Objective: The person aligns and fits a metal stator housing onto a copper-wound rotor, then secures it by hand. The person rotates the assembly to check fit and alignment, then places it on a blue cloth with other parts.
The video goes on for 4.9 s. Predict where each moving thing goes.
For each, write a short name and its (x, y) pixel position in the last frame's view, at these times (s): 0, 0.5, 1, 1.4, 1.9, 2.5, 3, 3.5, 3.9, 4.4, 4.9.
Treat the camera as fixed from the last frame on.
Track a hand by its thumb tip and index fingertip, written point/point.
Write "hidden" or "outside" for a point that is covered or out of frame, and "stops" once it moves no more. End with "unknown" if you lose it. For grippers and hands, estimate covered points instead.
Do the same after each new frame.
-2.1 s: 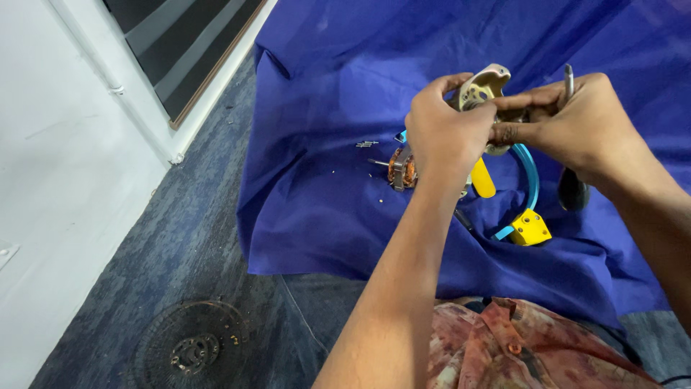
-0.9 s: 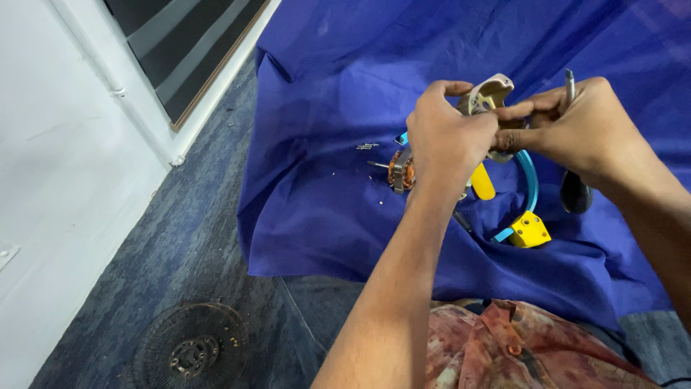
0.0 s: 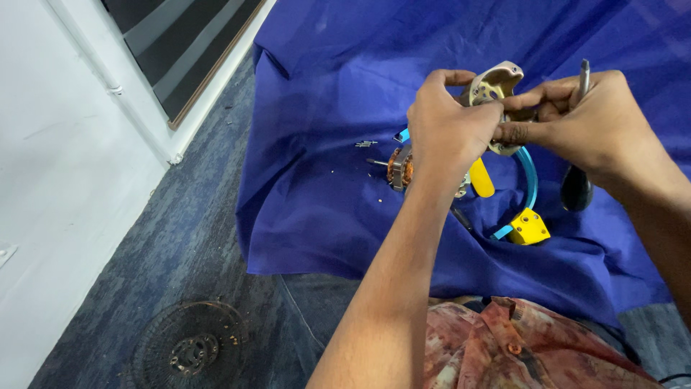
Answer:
metal motor end housing: (492, 97) (492, 104) (494, 102) (505, 91) (522, 90) (519, 94) (516, 86) (520, 84) (515, 87) (528, 70) (544, 59)
black-handled flathead screwdriver: (580, 148) (584, 152) (581, 153) (570, 156) (593, 145) (578, 152) (570, 155) (568, 160) (558, 158) (567, 153) (585, 149)
left hand: (492, 109)/(467, 80) (502, 110)/(479, 91) (500, 101)/(484, 74) (512, 93)/(489, 63) (538, 93)/(511, 70) (524, 98)/(494, 77) (518, 94)/(493, 79) (535, 83)/(494, 81) (530, 85)/(491, 90) (523, 70)/(500, 63) (548, 70)/(516, 71)
right hand: (501, 130)/(508, 114) (503, 129)/(503, 113) (514, 105)/(516, 97) (520, 97)/(516, 98) (544, 90)/(549, 84) (529, 95)/(531, 85) (525, 96)/(529, 85) (536, 96)/(536, 85) (528, 101)/(530, 86) (531, 86)/(529, 90) (555, 82)/(548, 85)

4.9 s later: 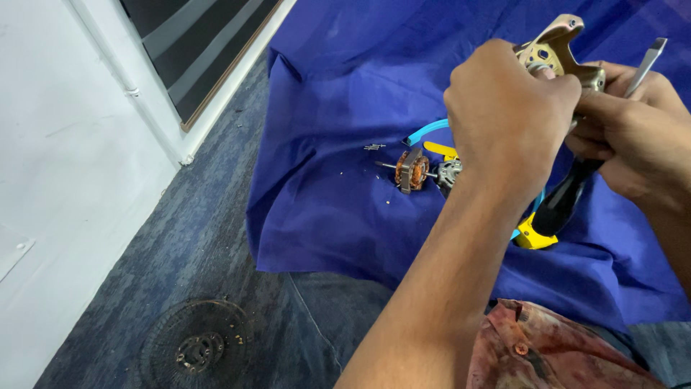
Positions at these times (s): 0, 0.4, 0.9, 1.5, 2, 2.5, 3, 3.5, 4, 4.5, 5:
metal motor end housing: (553, 65) (575, 57) (552, 77) (585, 53) (609, 38) (633, 23) (636, 41) (598, 52) (595, 68) (594, 84) (563, 94)
black-handled flathead screwdriver: (593, 155) (601, 154) (589, 167) (601, 152) (669, 71) (690, 71) (618, 164) (611, 162) (580, 145) (621, 118) (589, 149)
left hand: (558, 75)/(525, 76) (576, 64)/(546, 59) (547, 82)/(530, 90) (577, 54)/(562, 37) (600, 39)/(579, 25) (634, 50)/(603, 20) (639, 47)/(616, 19) (596, 59)/(572, 51) (563, 79)/(573, 34) (579, 87)/(575, 52) (537, 90)/(520, 83)
right hand: (564, 88)/(557, 91) (579, 101)/(570, 81) (565, 97)/(568, 100) (586, 83)/(576, 73) (594, 87)/(583, 68) (617, 66)/(582, 53) (652, 61)/(640, 74) (601, 96)/(589, 69) (573, 80)/(622, 39) (573, 108)/(590, 63) (556, 114)/(548, 98)

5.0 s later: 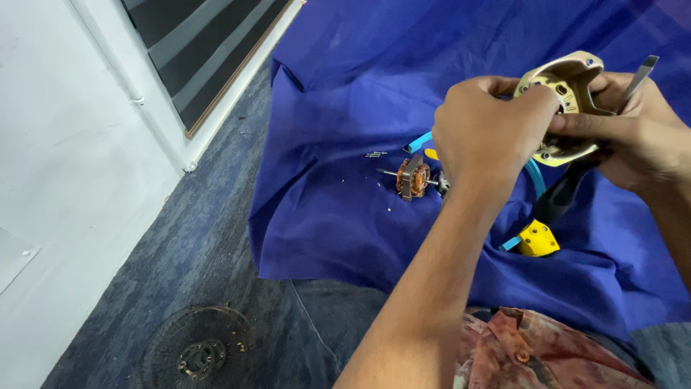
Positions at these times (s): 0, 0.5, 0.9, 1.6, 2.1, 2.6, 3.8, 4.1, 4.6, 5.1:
metal motor end housing: (563, 104) (562, 101) (553, 100) (554, 102) (560, 102) (537, 116) (508, 150) (498, 156) (483, 180) (490, 155)
black-handled flathead screwdriver: (588, 157) (595, 154) (592, 157) (599, 158) (609, 153) (581, 172) (545, 191) (537, 190) (533, 183) (539, 177)
left hand: (537, 100)/(520, 93) (544, 97)/(518, 92) (554, 95)/(522, 100) (565, 105)/(519, 97) (556, 96)/(520, 92) (527, 110)/(504, 111) (506, 147)/(482, 137) (454, 129)/(458, 177) (466, 159)/(462, 165) (479, 133)/(460, 133)
right hand: (556, 123)/(547, 107) (559, 120)/(546, 87) (568, 114)/(539, 87) (570, 107)/(541, 80) (566, 117)/(547, 81) (541, 122)/(537, 116) (512, 157)/(510, 145) (490, 162)/(491, 149) (495, 182)/(488, 166) (503, 166)/(516, 121)

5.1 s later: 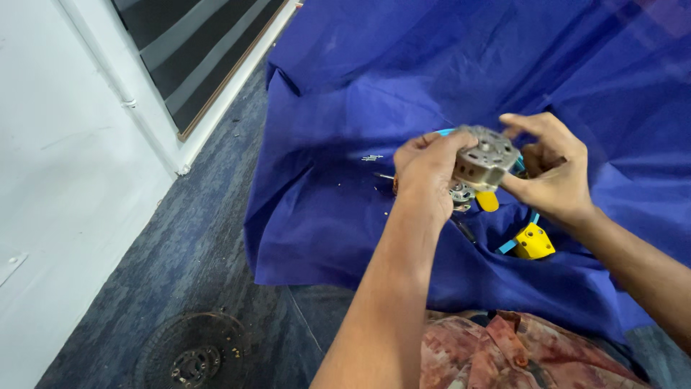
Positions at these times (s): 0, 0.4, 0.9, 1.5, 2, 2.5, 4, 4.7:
metal motor end housing: (484, 157) (492, 136) (491, 130) (488, 122) (481, 128) (479, 136) (452, 162) (429, 153)
black-handled flathead screwdriver: (531, 178) (532, 188) (524, 188) (519, 187) (506, 187) (506, 189) (478, 196) (489, 192)
left hand: (473, 135)/(454, 135) (491, 125)/(448, 106) (481, 102)/(445, 105) (502, 107)/(456, 108) (496, 113)/(481, 107) (487, 125)/(472, 126) (453, 154)/(447, 143) (429, 143)/(423, 139)
right hand: (496, 167)/(508, 123) (525, 121)/(513, 140) (524, 114)/(506, 100) (526, 112)/(514, 94) (517, 120)/(504, 103) (512, 125)/(500, 108) (486, 136)/(463, 136) (500, 134)/(473, 156)

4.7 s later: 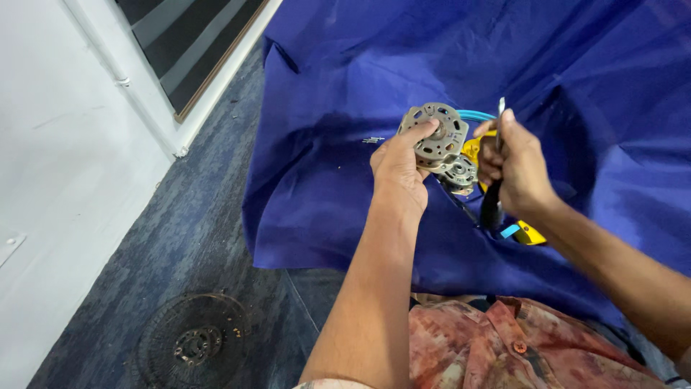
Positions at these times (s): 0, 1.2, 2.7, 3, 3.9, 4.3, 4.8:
metal motor end housing: (434, 135) (438, 134) (433, 154) (427, 157) (435, 154) (434, 144) (432, 146)
black-handled flathead screwdriver: (496, 175) (515, 157) (508, 170) (501, 174) (508, 195) (503, 193) (500, 199)
left hand: (434, 124)/(428, 120) (442, 124)/(435, 121) (430, 138)/(421, 136) (426, 143)/(417, 143) (433, 136)/(427, 141) (428, 117)/(424, 121) (435, 117)/(422, 125)
right hand: (509, 113)/(480, 137) (479, 142)/(476, 161) (461, 153)/(460, 172) (453, 153)/(459, 179) (449, 162)/(446, 139) (449, 157)/(449, 129) (450, 161)/(456, 152)

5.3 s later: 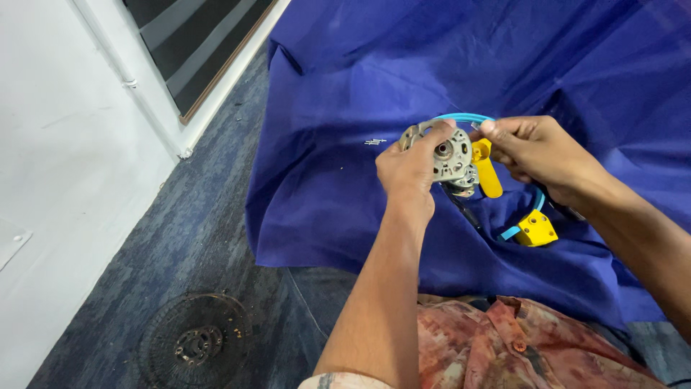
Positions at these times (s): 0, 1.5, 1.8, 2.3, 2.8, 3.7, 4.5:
metal motor end housing: (442, 152) (443, 160) (440, 163) (441, 167) (443, 163) (444, 168) (433, 176)
black-handled flathead screwdriver: (527, 170) (518, 165) (515, 166) (518, 169) (521, 166) (518, 174) (506, 182)
left hand: (451, 125)/(438, 128) (450, 133)/(443, 132) (449, 138)/(444, 138) (453, 143)/(448, 142) (456, 142)/(447, 137) (458, 147)/(447, 144) (445, 160)/(435, 155)
right hand: (486, 127)/(472, 145) (472, 146)/(486, 172) (467, 151)/(466, 166) (473, 156)/(484, 184) (473, 156)/(474, 176) (469, 165)/(484, 189) (454, 176)/(474, 197)

